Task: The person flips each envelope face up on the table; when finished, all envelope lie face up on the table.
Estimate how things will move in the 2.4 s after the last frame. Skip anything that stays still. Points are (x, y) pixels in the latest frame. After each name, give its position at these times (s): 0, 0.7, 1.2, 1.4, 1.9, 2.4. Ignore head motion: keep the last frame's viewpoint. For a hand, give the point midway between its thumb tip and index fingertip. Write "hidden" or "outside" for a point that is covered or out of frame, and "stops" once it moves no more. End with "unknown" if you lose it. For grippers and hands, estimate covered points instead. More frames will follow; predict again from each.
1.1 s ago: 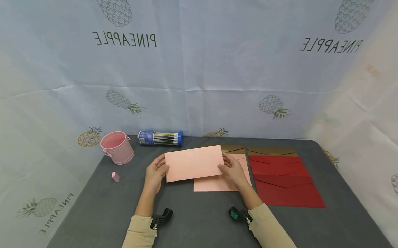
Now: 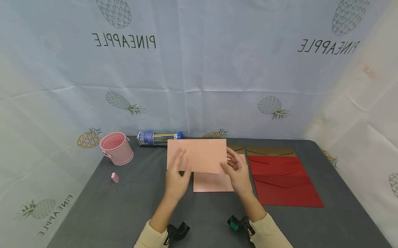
pink envelope: (197, 156) (210, 153) (214, 157) (214, 157) (215, 163) (224, 184)
left hand: (187, 158) (198, 163) (187, 158) (186, 158) (186, 159) (196, 179)
right hand: (223, 156) (200, 174) (233, 153) (244, 150) (242, 155) (249, 176)

